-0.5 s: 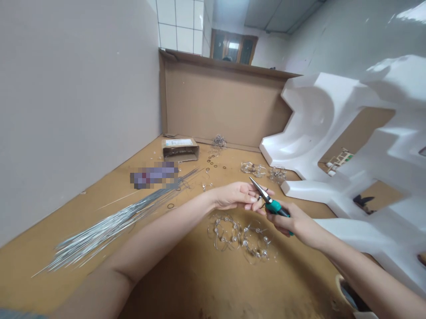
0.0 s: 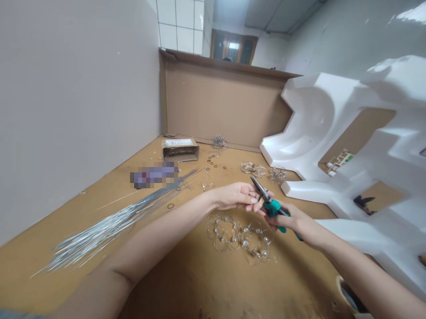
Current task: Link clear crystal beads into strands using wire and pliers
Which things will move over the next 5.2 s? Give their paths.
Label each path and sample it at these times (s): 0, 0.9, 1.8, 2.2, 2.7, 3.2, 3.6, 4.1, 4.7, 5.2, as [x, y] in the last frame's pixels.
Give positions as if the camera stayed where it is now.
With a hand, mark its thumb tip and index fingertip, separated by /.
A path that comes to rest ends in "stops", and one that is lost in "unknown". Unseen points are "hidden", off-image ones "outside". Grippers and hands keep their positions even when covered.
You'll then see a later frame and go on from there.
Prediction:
teal-handled needle-nose pliers: [272, 205] [274, 203] [267, 204] [280, 198] [285, 195] [291, 195] [284, 198] stops
short dark wire piece: [258, 199] [258, 191] [258, 198] [268, 190] [244, 189] [247, 200] stops
left hand: [261, 203]/[276, 198] [255, 194]/[257, 188] [263, 196]/[260, 198] [266, 197]/[261, 200] [253, 191]/[246, 193] [230, 177]/[231, 176] [212, 163]/[210, 162] unknown
right hand: [270, 220]/[267, 218] [269, 214]/[269, 214] [268, 218]/[259, 211] [280, 211]/[273, 209] [291, 206]/[275, 195] [289, 200]/[281, 193] [281, 202]/[271, 196] stops

